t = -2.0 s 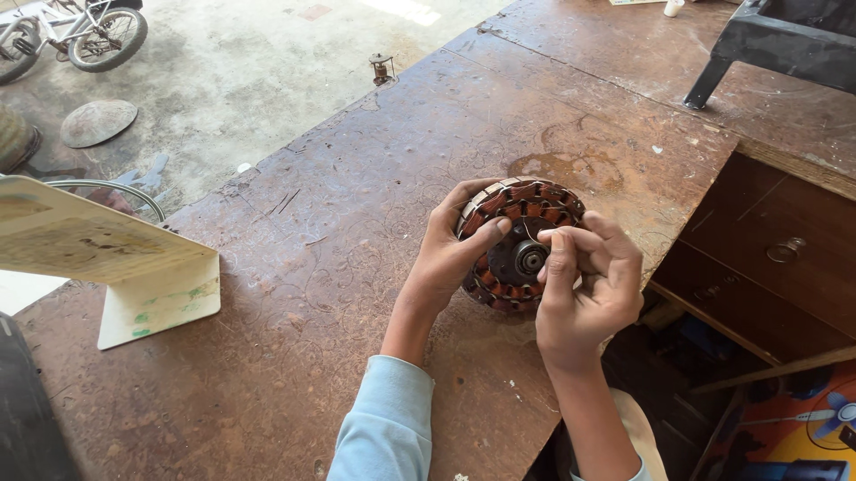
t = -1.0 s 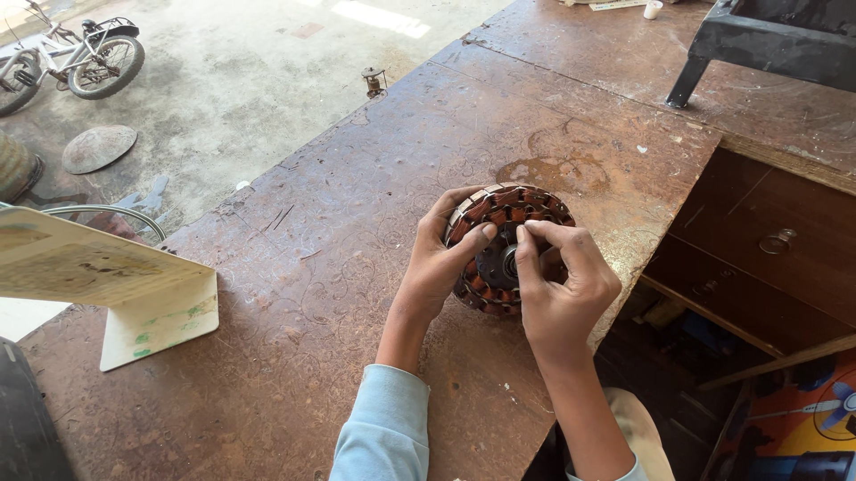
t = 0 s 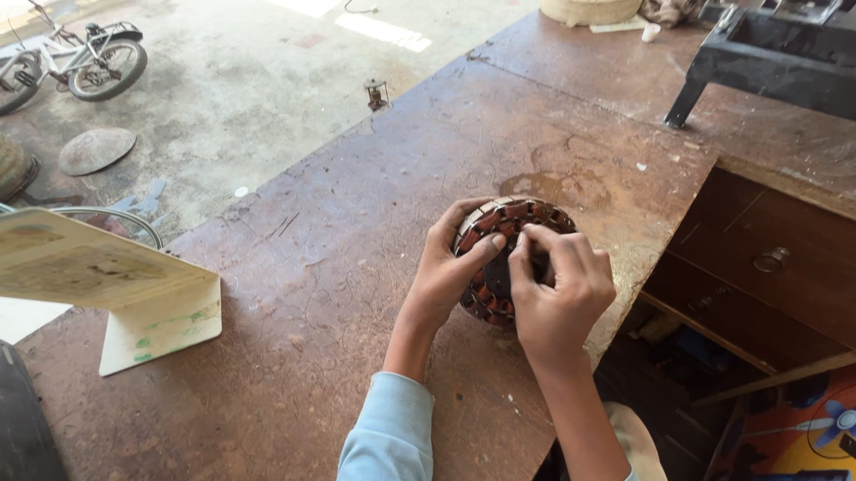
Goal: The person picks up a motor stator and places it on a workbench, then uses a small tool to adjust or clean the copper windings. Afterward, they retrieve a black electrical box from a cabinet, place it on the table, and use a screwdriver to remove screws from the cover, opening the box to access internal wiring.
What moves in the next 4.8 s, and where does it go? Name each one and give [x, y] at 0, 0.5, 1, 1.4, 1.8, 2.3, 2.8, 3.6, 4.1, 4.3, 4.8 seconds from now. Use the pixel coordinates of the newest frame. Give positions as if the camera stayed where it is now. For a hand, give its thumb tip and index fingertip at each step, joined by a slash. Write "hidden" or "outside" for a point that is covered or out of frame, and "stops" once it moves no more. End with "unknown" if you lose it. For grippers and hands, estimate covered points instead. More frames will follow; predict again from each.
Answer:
left hand: [502, 239]/[497, 202] [469, 206]/[499, 204] [487, 213]/[502, 203] [485, 211]/[504, 203] [484, 211]/[504, 204] [485, 212]/[503, 203] [486, 212]/[503, 204] [486, 213]/[503, 205] [487, 213]/[503, 205] [487, 215]/[503, 205] [515, 238]/[499, 191]
right hand: [526, 236]/[532, 227] [531, 235]/[535, 229] [529, 237]/[533, 228] [529, 234]/[532, 224] [532, 234]/[537, 225] [525, 234]/[528, 222] [530, 240]/[542, 227] [527, 237]/[535, 238] [527, 236]/[536, 233] [524, 241]/[531, 238] [541, 239]/[545, 245]

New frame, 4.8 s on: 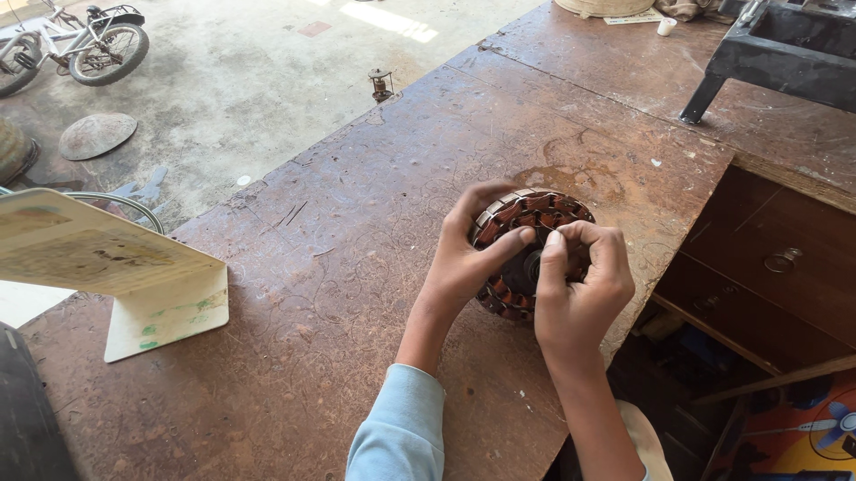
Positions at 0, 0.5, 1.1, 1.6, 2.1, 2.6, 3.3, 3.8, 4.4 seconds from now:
left hand: [532, 232]/[515, 183] [527, 236]/[548, 183] [543, 230]/[542, 207] [537, 222]/[532, 210] [535, 220]/[532, 209] [533, 217]/[535, 204] [542, 231]/[541, 206] [534, 226]/[530, 212] [538, 230]/[535, 217]

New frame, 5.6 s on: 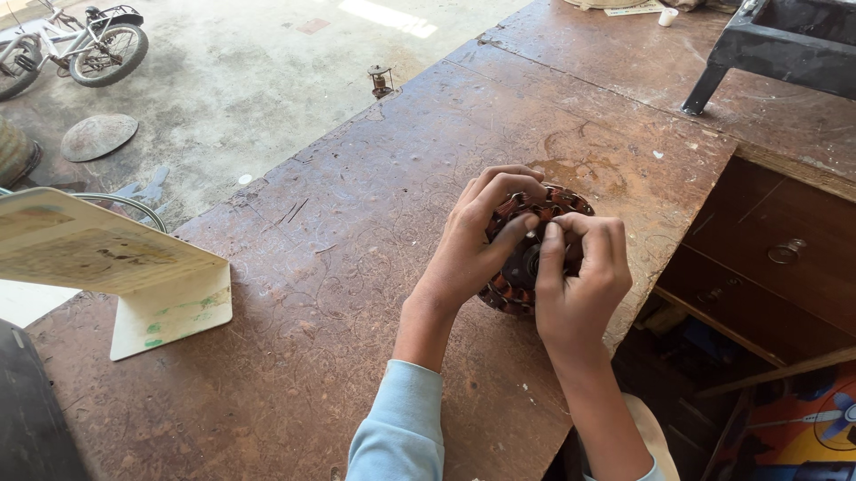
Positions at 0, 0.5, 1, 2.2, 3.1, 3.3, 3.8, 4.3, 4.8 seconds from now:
left hand: [538, 219]/[540, 201] [537, 217]/[538, 204] [535, 214]/[534, 204] [497, 185]/[502, 165] [490, 181]/[509, 173] [491, 181]/[510, 175] [541, 219]/[536, 177] [535, 215]/[537, 203] [534, 219]/[534, 211]
right hand: [554, 225]/[559, 229] [557, 231]/[564, 240] [555, 232]/[561, 240] [537, 220]/[546, 226] [541, 220]/[551, 225] [541, 220]/[549, 225] [555, 223]/[562, 233] [553, 226]/[555, 233] [547, 226]/[551, 232]

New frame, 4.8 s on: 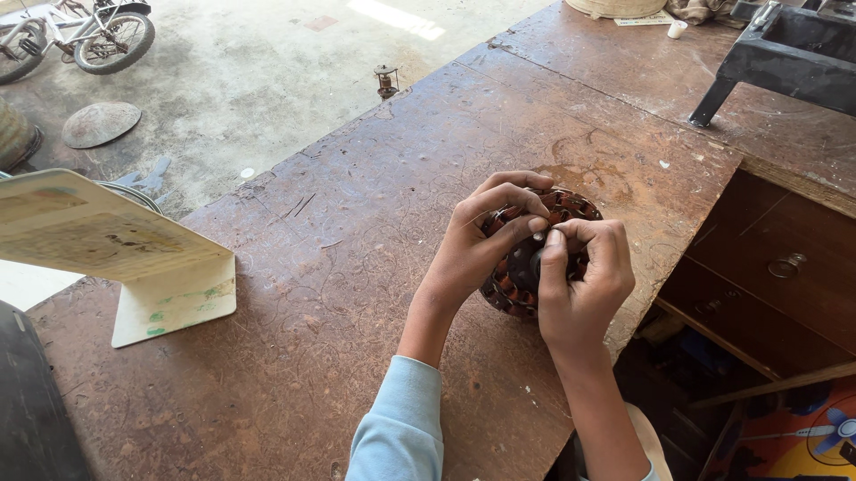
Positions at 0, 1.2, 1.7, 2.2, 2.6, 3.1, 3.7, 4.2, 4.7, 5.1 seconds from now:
round motor stator with copper windings: [540, 251] [537, 252] [537, 254] [543, 252] [539, 252] [399, 230] [248, 263] [263, 266] [243, 263] [265, 268]
left hand: [545, 223]/[545, 215] [544, 220]/[544, 214] [541, 214]/[542, 197] [495, 185]/[510, 186] [489, 174]/[504, 199] [360, 146]/[359, 213] [235, 216]/[256, 259] [255, 212]/[269, 235] [226, 191]/[235, 207] [210, 187]/[210, 197]
right hand: [557, 230]/[561, 237] [553, 232]/[555, 238] [579, 236]/[585, 227] [627, 209]/[580, 217] [605, 206]/[577, 225] [472, 184]/[443, 206] [329, 207]/[320, 233] [326, 232]/[329, 224] [309, 242]/[317, 208] [305, 251]/[331, 204]

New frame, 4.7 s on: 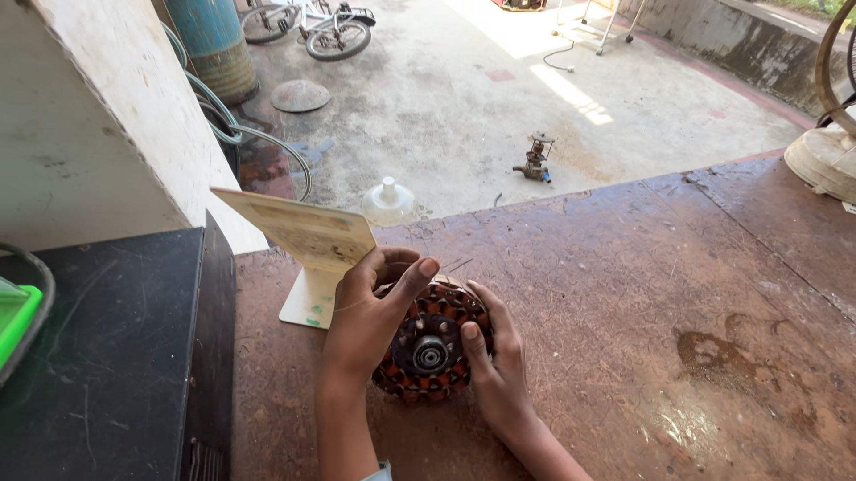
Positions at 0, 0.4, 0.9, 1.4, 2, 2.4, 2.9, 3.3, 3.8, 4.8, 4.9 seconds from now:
left hand: [433, 262]/[419, 263] [426, 258]/[406, 248] [390, 253]/[403, 238] [596, 287]/[579, 279] [582, 289]/[593, 288] [597, 316]/[611, 321] [606, 327]/[618, 337] [605, 324]/[615, 332] [611, 326]/[624, 326] [758, 392]/[764, 389] [851, 477]/[852, 466]
right hand: [465, 322]/[475, 285] [454, 324]/[485, 284] [453, 323]/[472, 281] [531, 284]/[504, 293] [647, 274]/[616, 280] [645, 284]/[626, 307] [682, 291]/[659, 313] [682, 285]/[658, 310] [683, 283]/[652, 308] outside outside

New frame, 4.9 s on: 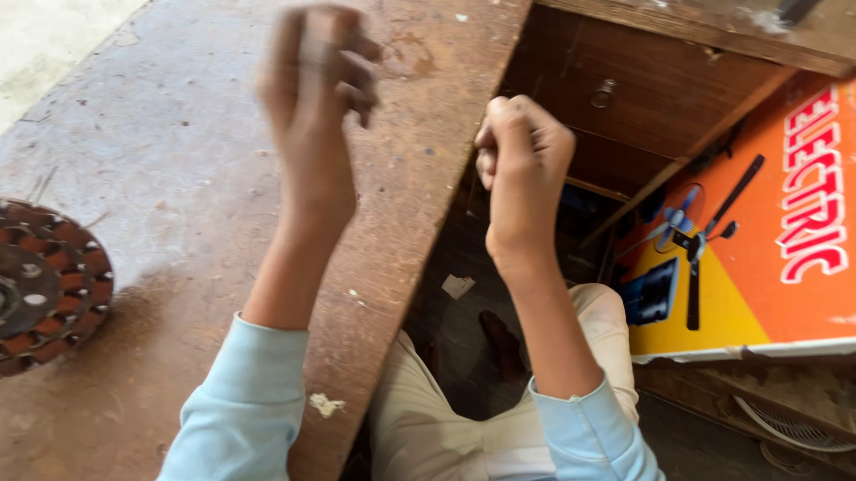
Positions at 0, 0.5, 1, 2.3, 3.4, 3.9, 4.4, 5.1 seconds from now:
left hand: [344, 46]/[365, 42] [506, 137]/[502, 124] [478, 173]/[480, 159] [483, 197]/[481, 174] [502, 172]/[512, 152] outside [546, 112]/[547, 104] [484, 201]/[483, 199]
right hand: [499, 105]/[492, 154] [551, 117]/[537, 164] [530, 76]/[522, 127] [509, 186]/[498, 224] [621, 162]/[603, 197] [680, 86]/[667, 116] [591, 59]/[589, 80] [505, 189]/[507, 185]

